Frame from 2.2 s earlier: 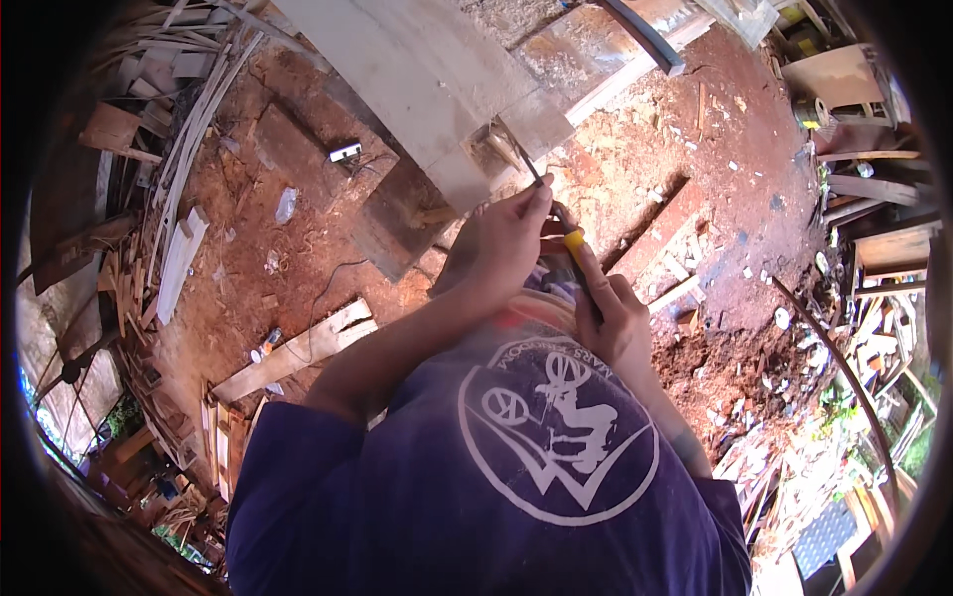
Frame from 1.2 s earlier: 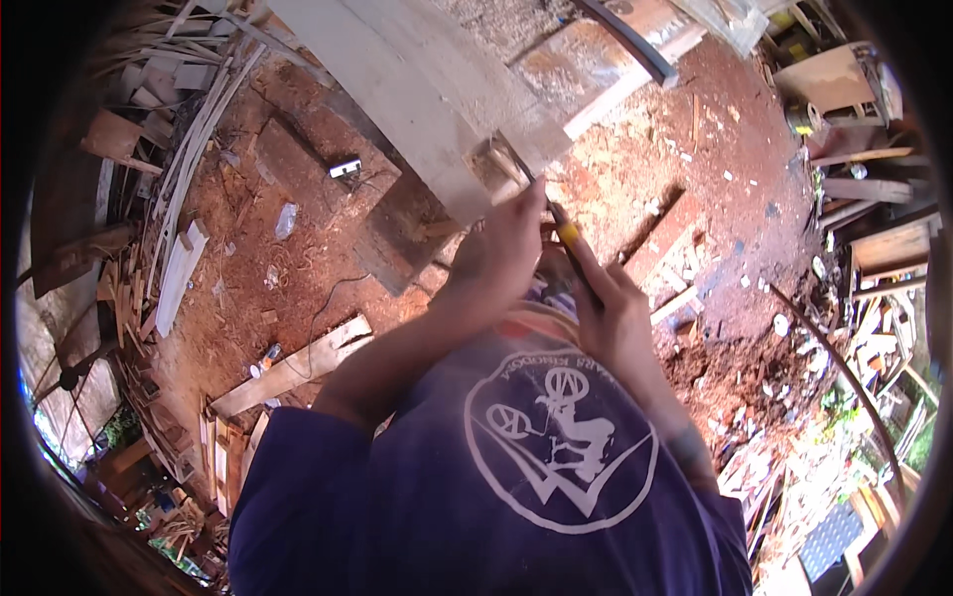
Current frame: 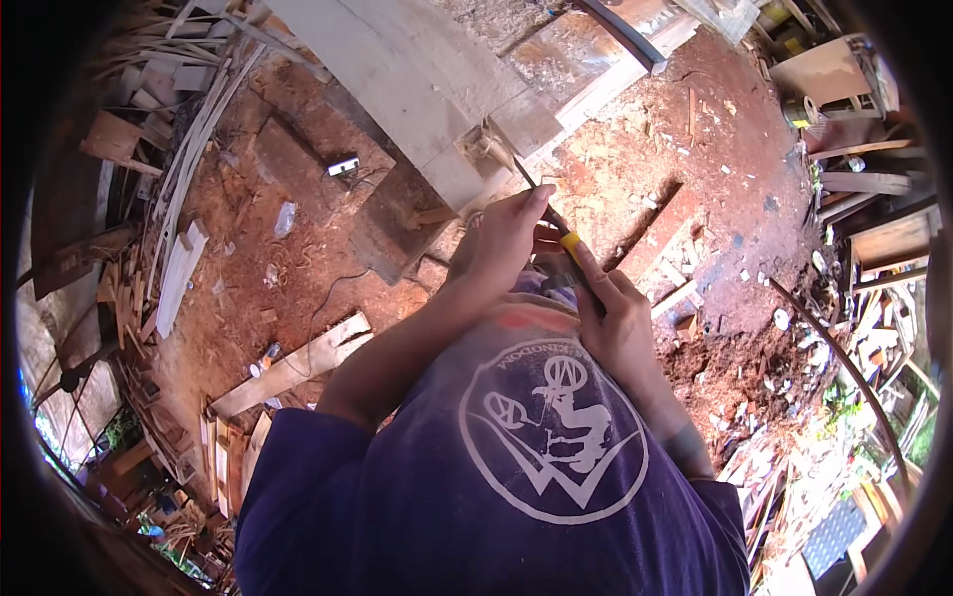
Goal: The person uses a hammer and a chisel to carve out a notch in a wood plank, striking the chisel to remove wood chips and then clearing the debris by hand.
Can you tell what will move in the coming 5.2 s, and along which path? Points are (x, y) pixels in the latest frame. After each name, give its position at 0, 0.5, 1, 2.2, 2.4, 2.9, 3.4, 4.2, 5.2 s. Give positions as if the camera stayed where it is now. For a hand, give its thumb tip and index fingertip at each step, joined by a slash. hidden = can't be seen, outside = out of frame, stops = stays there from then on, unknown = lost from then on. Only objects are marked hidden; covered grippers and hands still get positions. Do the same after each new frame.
yellow and black handled chisel: (567, 237) (571, 241) (568, 237) (548, 214) (548, 216) (555, 212) (553, 215) (535, 200) (535, 225)
left hand: (543, 189)/(557, 199) (552, 187)/(565, 222) (547, 182)/(560, 218) (530, 166)/(547, 204) (523, 164)/(541, 200) (519, 157)/(547, 189) (530, 189)/(548, 193) (516, 189)/(539, 202) (408, 191)/(405, 184)
right hand: (581, 288)/(577, 237) (585, 295)/(580, 250) (586, 290)/(578, 238) (567, 273)/(561, 222) (560, 272)/(561, 220) (559, 253)/(561, 207) (562, 259)/(566, 214) (562, 251)/(555, 204) (554, 270)/(559, 248)

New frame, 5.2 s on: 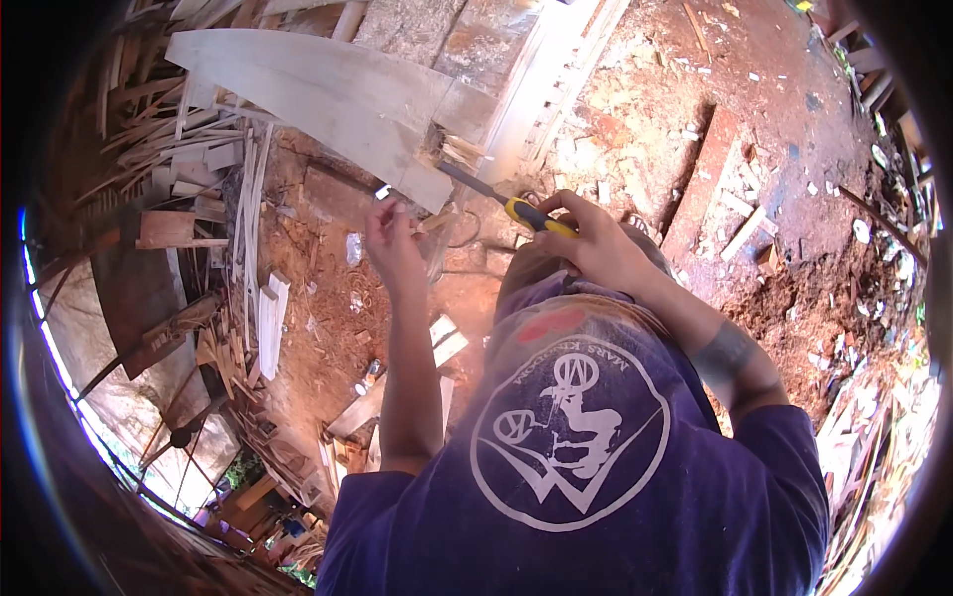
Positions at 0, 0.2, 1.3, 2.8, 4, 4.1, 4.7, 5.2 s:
yellow and black handled chisel: (508, 203) (498, 196) (488, 197) (588, 207) (519, 199) (513, 200) (707, 228) (694, 200)
pale tapered notched plank: (340, 98) (340, 98) (340, 98) (340, 98) (340, 98) (340, 98) (340, 98) (314, 103)
left hand: (400, 207)/(397, 201) (402, 211)/(402, 205) (384, 217)/(384, 213) (503, 258)/(506, 247) (469, 257)/(469, 248) (468, 261)/(468, 252) (425, 197)/(443, 185) (423, 174)/(451, 168)
right hand: (536, 241)/(546, 216) (526, 212)/(520, 208) (516, 208)/(519, 230) (611, 245)/(610, 220) (536, 211)/(519, 214) (536, 214)/(523, 211) (713, 242)/(700, 255) (710, 233)/(708, 210)

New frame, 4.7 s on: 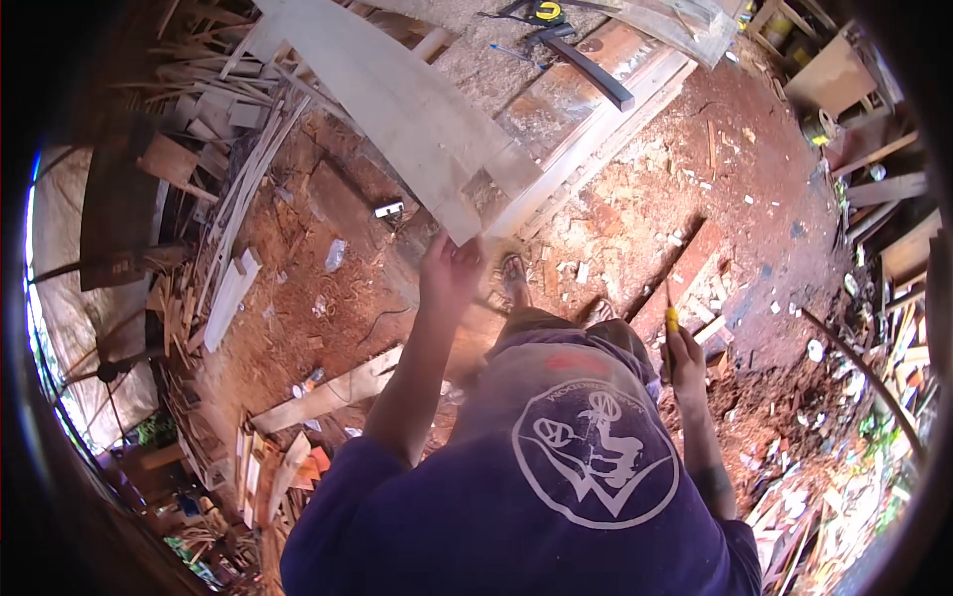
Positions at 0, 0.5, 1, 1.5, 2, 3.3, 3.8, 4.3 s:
yellow and black handled chisel: (672, 317) (667, 293) (545, 282) (534, 281) (534, 275) (513, 246) stops
pale tapered notched plank: (390, 107) (402, 98) (407, 114) (418, 115) (417, 118) (407, 114) (406, 103) (403, 104)
left hand: (446, 230)/(463, 225) (452, 209)/(473, 213) (450, 214)/(454, 217) stops
right hand: (674, 329)/(661, 338) (674, 321)/(676, 303) (569, 308)/(563, 281) (554, 302)/(548, 274) (555, 294)/(547, 267) (535, 269)/(529, 244) stops

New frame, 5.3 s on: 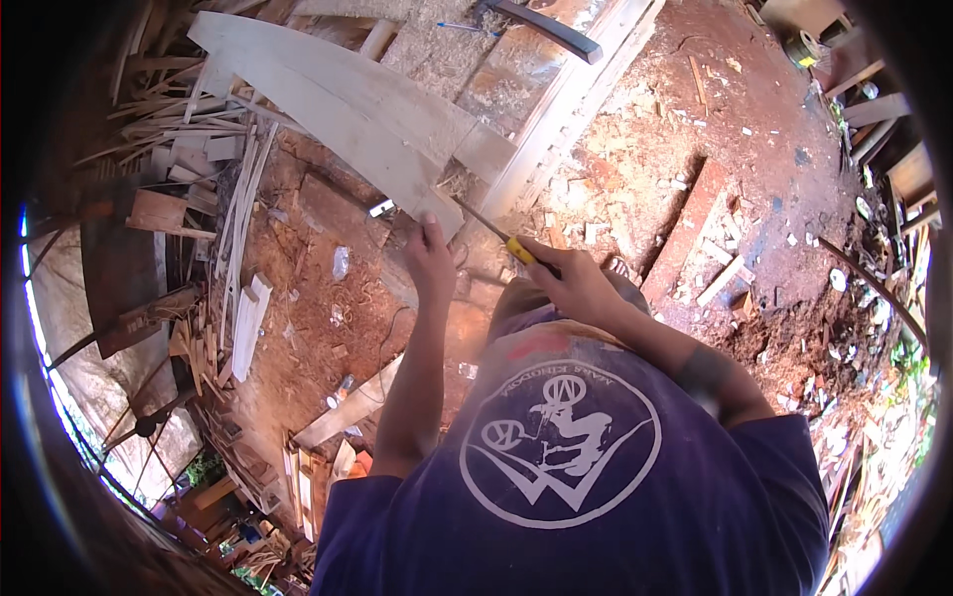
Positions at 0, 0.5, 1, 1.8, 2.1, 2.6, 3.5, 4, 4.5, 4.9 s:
yellow and black handled chisel: (512, 244) (503, 235) (501, 232) (489, 236) (492, 231) (630, 187) (473, 82) stops
pale tapered notched plank: (354, 104) (351, 99) (349, 101) (350, 98) (356, 90) (337, 100) (299, 76) outside outside outside
left hand: (428, 212)/(442, 225) (422, 211)/(438, 224) (420, 213)/(435, 222) (414, 212)/(431, 225) (421, 209)/(436, 222) (427, 221)/(425, 216) (368, 163)/(391, 157) (360, 41)/(385, 43) outside outside
right hand: (523, 258)/(512, 229) (520, 261)/(514, 233) (518, 255)/(507, 240) (519, 241)/(503, 227) (512, 241)/(497, 230) (639, 219)/(638, 199) (465, 144)/(485, 162) (530, 11)/(541, 43) outside outside

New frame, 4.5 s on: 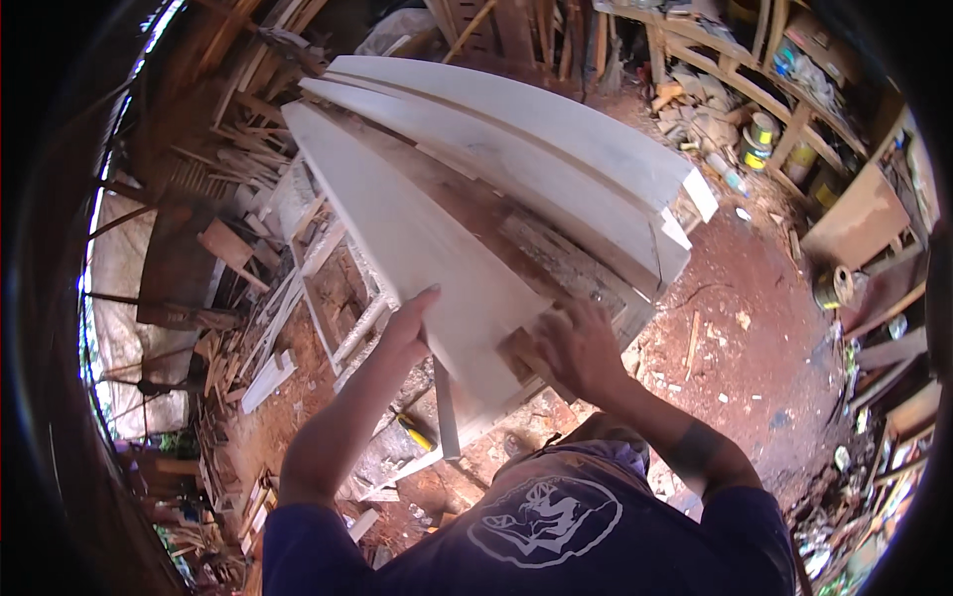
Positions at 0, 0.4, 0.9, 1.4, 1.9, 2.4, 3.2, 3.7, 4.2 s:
pale tapered notched plank: (414, 246) (443, 231) (456, 228) (453, 245) (494, 271) (524, 261) (412, 223) (392, 224) (546, 224)
left hand: (433, 285)/(444, 285) (467, 255)/(455, 269) (499, 235)/(453, 239) (448, 366)/(456, 358) (420, 429)/(430, 427) (405, 436)/(417, 436) (404, 430)/(416, 431) (389, 430)/(401, 430) (378, 422)/(391, 421)
right hand: (536, 343)/(550, 319) (551, 336)/(559, 313) (587, 281)/(587, 247) (563, 360)/(578, 321) (559, 363)/(570, 339) (550, 316)/(587, 282) (564, 324)/(588, 274) (550, 293)/(562, 291) (628, 310)/(636, 298)

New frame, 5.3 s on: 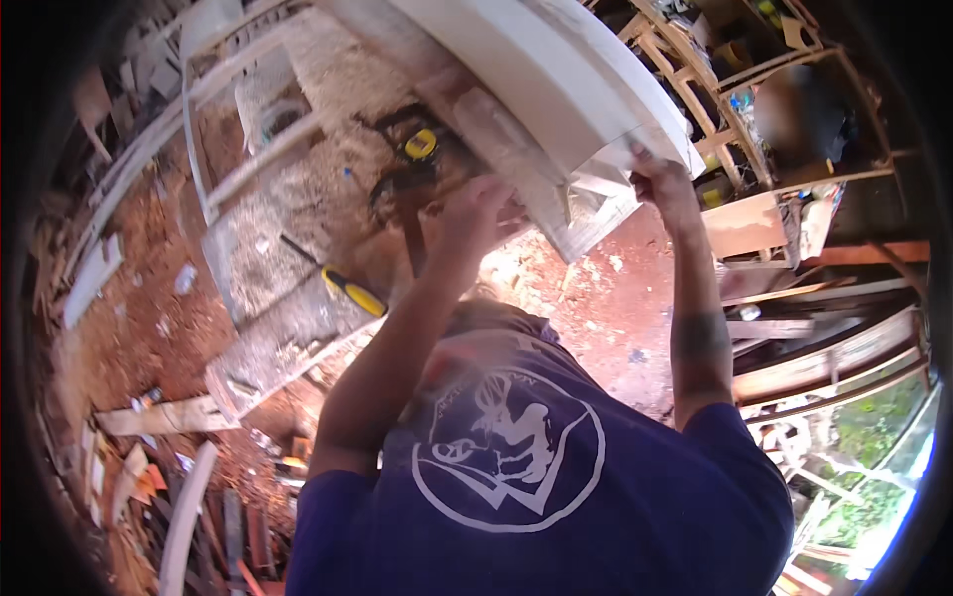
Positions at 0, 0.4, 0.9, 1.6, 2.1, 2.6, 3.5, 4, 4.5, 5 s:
yellow and black handled chisel: (334, 277) (334, 277) (334, 277) (326, 271) (254, 287) (222, 309) (221, 298) (225, 301) (236, 301) (237, 310)
pale tapered notched plank: (529, 72) (462, 81) (303, 162) (239, 216) (227, 201) stops
claw hammer: (411, 223) (411, 223) (411, 223) (411, 223) (425, 222) (436, 220) (476, 345) (410, 362) (345, 337) (200, 319)
left hand: (508, 180)/(516, 183) (545, 141)/(528, 142) (267, 247)/(303, 240) (214, 331)/(221, 324) (277, 294)/(273, 267) (241, 328)/(242, 324) (250, 327)/(248, 318) (250, 332)/(249, 325) (256, 334)/(254, 321) (258, 335)/(254, 325)
right hand: (630, 146)/(634, 175) (559, 202)/(576, 197) (546, 260)/(535, 255) (362, 294)/(366, 273) (232, 309)/(258, 272) (417, 250)/(450, 242) (445, 402)/(454, 406) (383, 424)/(395, 428) (342, 416)/(360, 409) (254, 416)/(250, 391)

